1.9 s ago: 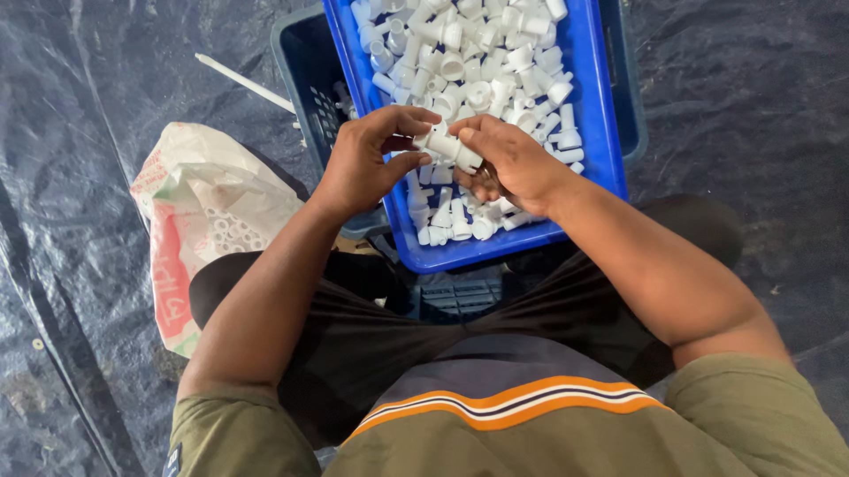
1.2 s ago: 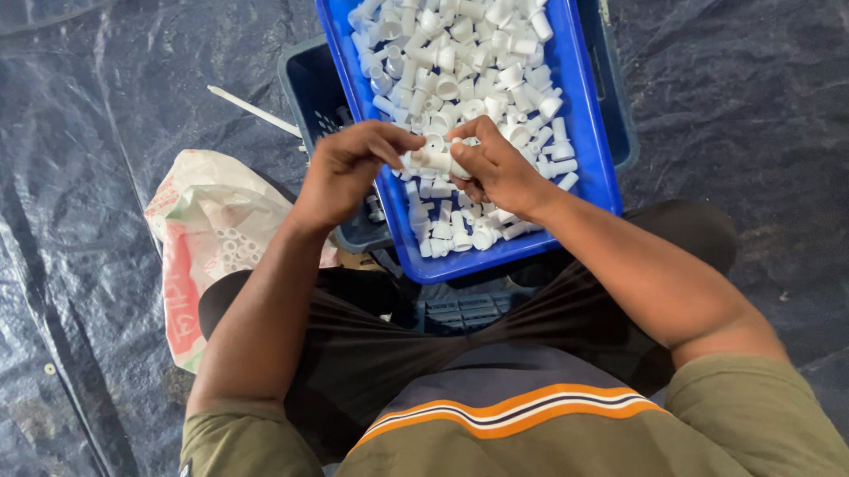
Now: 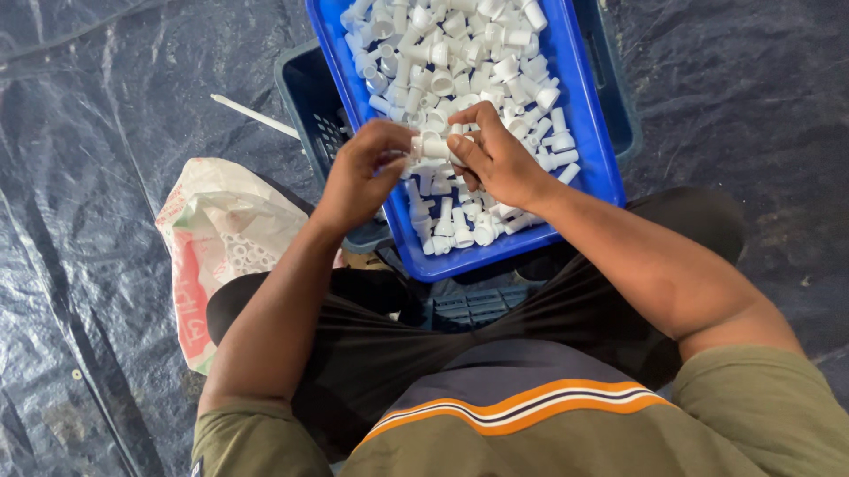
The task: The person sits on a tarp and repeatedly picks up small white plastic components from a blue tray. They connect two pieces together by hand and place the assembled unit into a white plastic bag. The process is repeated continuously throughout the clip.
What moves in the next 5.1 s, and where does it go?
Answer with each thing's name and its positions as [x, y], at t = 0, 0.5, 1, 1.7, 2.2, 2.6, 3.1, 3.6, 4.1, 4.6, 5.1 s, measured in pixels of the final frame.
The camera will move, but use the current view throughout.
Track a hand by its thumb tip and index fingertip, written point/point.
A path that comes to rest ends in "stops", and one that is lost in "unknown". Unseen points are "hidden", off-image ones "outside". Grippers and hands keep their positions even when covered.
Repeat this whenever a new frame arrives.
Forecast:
white plastic fitting with nut: [438, 147] [442, 145] [438, 146] [440, 145] [435, 143] [440, 142] [444, 143] [441, 150] [436, 140] [442, 150] [393, 132]
left hand: [403, 162]/[410, 149] [402, 176]/[407, 176] [403, 138]/[405, 122] [420, 167]/[416, 140] [421, 178]/[398, 120] [426, 164]/[402, 122] [434, 171]/[420, 131] [425, 176]/[421, 139] [425, 172]/[410, 122] [424, 182]/[421, 136] [397, 151]/[392, 119]
right hand: [452, 138]/[453, 126] [453, 139]/[457, 125] [456, 141]/[457, 125] [460, 129]/[457, 115] [457, 130]/[455, 112] [460, 128]/[458, 112] [459, 127]/[456, 112] [461, 124]/[452, 120] [462, 122]/[455, 113] stops

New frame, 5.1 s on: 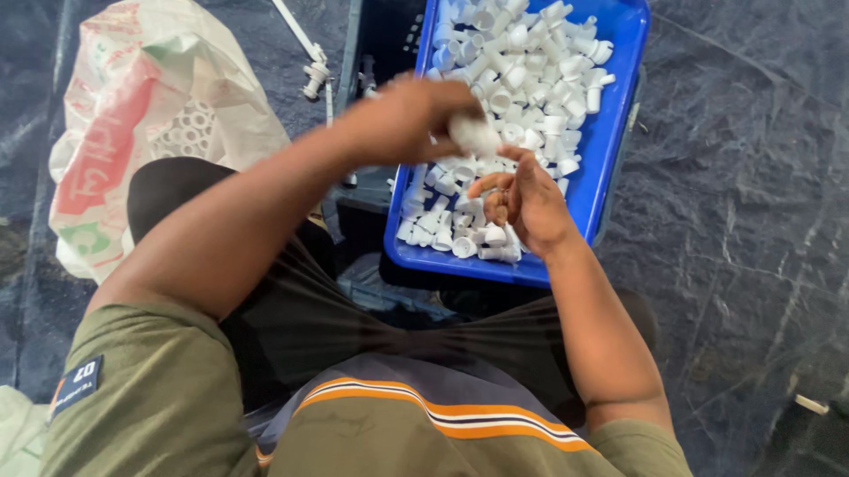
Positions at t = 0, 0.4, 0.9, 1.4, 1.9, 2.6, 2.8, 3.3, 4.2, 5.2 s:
white plastic tap body: hidden hidden hidden hidden hidden hidden hidden [522, 151] [506, 150] [501, 162]
left hand: [466, 151]/[478, 122] [377, 92]/[371, 55] [182, 167]/[170, 164] [198, 158]/[174, 149] [197, 153]/[181, 150] [198, 132]/[202, 132] [222, 50]/[234, 58] [488, 153]/[489, 132] [474, 157]/[478, 128] [479, 169]/[495, 144]
right hand: [534, 158]/[496, 153] [484, 174]/[483, 155] [438, 193]/[432, 167] [436, 193]/[419, 164] [435, 183]/[438, 183] [425, 190]/[430, 172] [435, 187]/[432, 177] [517, 162]/[538, 136] [518, 166]/[535, 144] [534, 155]/[499, 161]

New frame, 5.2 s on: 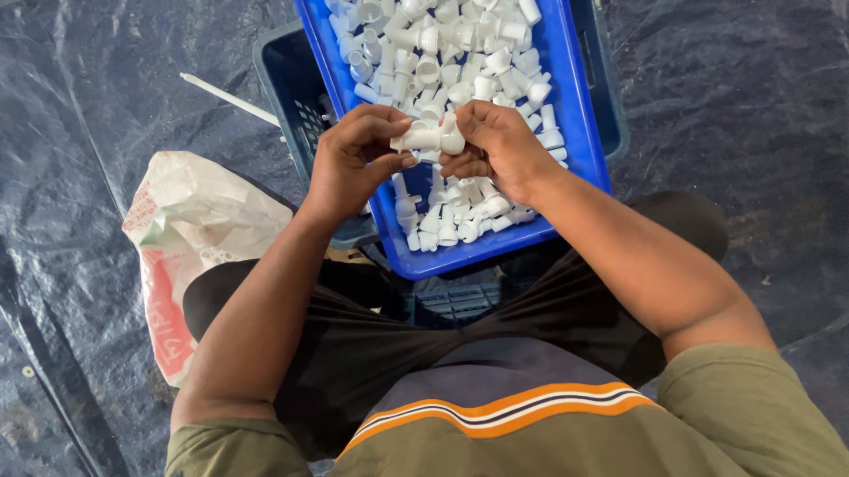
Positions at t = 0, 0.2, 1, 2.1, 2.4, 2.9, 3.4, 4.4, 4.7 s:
left hand: [412, 160]/[407, 129] [412, 160]/[406, 130] [402, 141]/[393, 122] [394, 135]/[391, 122] [392, 153]/[396, 135] [393, 145]/[399, 128] [391, 157]/[402, 129] [412, 145]/[402, 109] [419, 150]/[411, 119]
right hand: [463, 109]/[445, 130] [467, 108]/[453, 133] [435, 154]/[444, 111] [450, 125]/[434, 152] [448, 130]/[436, 143] [456, 121]/[445, 131] [459, 123]/[454, 125] [466, 104]/[462, 108] [462, 110]/[459, 104]

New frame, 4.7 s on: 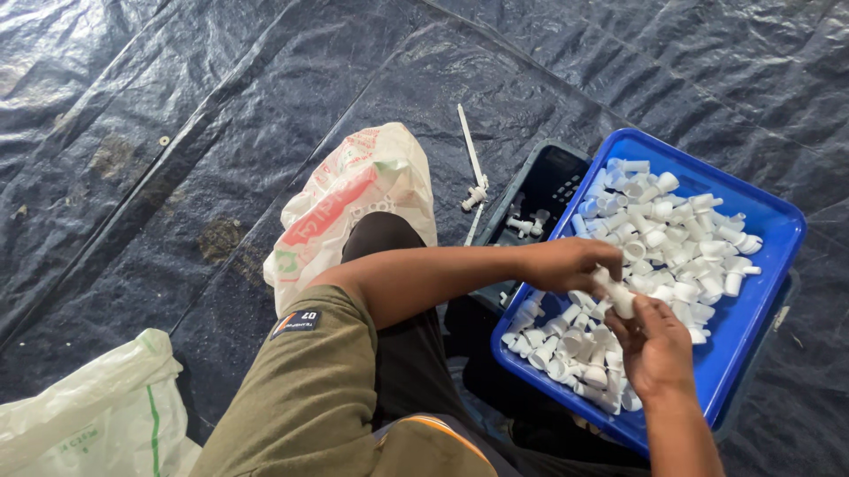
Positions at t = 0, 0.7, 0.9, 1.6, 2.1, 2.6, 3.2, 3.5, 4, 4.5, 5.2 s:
white plastic tap body: [617, 293] [626, 290] [628, 299] [617, 294] [621, 293] [617, 294] [536, 223] hidden hidden hidden hidden
left hand: [611, 296]/[621, 276] [621, 265]/[606, 277] [619, 301]/[632, 275] [611, 276]/[591, 273] [609, 294]/[607, 271] [603, 299]/[609, 272] [531, 237]/[531, 210] [527, 195]/[520, 174] [404, 244]/[394, 241] [366, 187]/[361, 183] [415, 196]/[412, 202]
right hand: [637, 300]/[632, 294] [636, 304]/[640, 294] [645, 299]/[638, 293] [619, 310]/[630, 297] [624, 305]/[633, 292] [632, 305]/[627, 293] [602, 306]/[596, 295] [581, 310]/[586, 297] [563, 305]/[558, 273] [564, 301]/[569, 302] [601, 303]/[629, 286]

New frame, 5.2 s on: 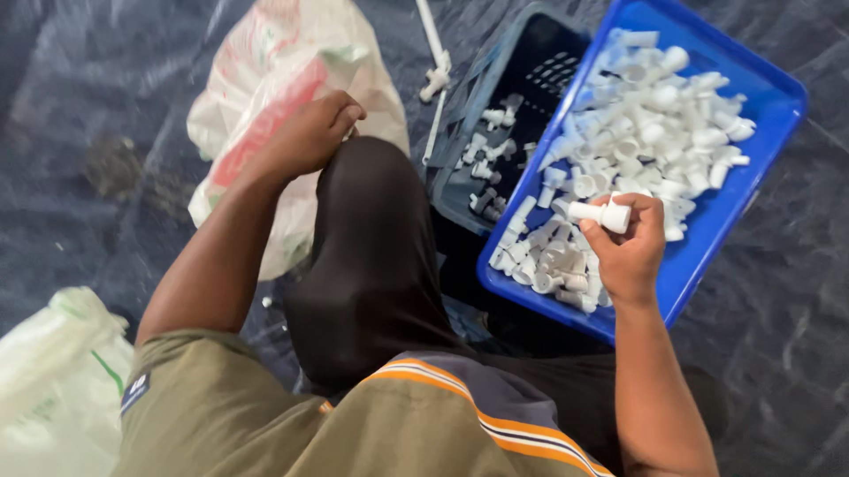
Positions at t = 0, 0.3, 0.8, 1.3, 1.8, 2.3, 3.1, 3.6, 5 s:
white plastic tap body: [601, 213] [641, 249] [666, 250] [657, 240] [638, 234] [646, 240] [658, 241] [658, 241] [639, 239]
white plastic ring nut: hidden [571, 154] [655, 223] [643, 214] [622, 216] [635, 219] [663, 227] [667, 231] hidden
left hand: [358, 112]/[355, 118] [574, 163]/[580, 139] [663, 218]/[644, 209] [646, 221]/[649, 204] [613, 225]/[629, 210] [651, 226]/[642, 201] [634, 210]/[661, 224] [659, 212]/[656, 215] [647, 225]/[647, 198]
right hand: [584, 223]/[616, 204] [617, 250]/[660, 241] [644, 248]/[680, 255] [642, 242]/[677, 237] [638, 237]/[630, 230] [640, 239]/[631, 230] [641, 234]/[632, 226] [633, 236]/[633, 227] [626, 237]/[627, 227]

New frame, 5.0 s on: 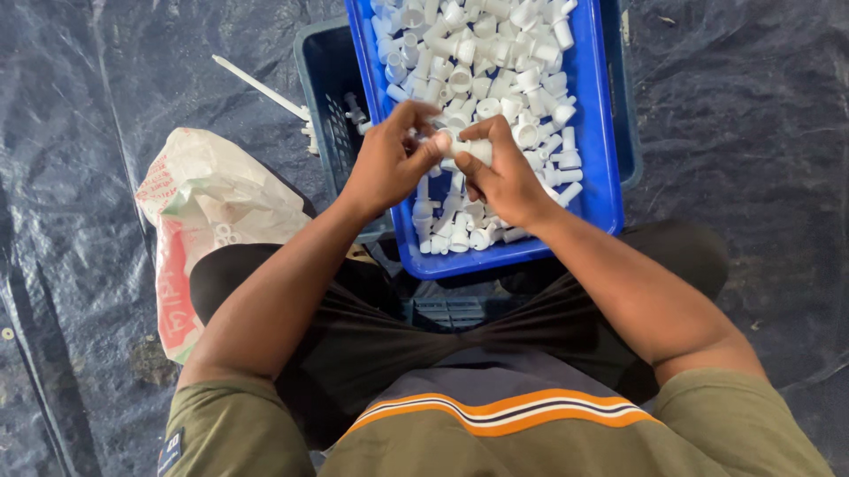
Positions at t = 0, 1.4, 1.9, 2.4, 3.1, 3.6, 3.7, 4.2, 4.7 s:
white plastic tap body: [470, 151] [478, 138] [468, 139] [463, 143] [398, 114] hidden hidden hidden hidden
left hand: [450, 141]/[437, 116] [447, 138]/[447, 132] [453, 156]/[449, 128] [445, 168]/[440, 132] [392, 138]/[385, 115] [347, 123]/[312, 83] [301, 113]/[270, 85] [271, 264]/[269, 262] [249, 222]/[238, 208]
right hand: [461, 157]/[467, 143] [484, 151]/[489, 124] [485, 150]/[484, 126] [482, 136]/[478, 124] [472, 140]/[460, 138] [468, 196]/[461, 168] [466, 207]/[451, 173] [452, 204]/[463, 185] [460, 207]/[456, 191]

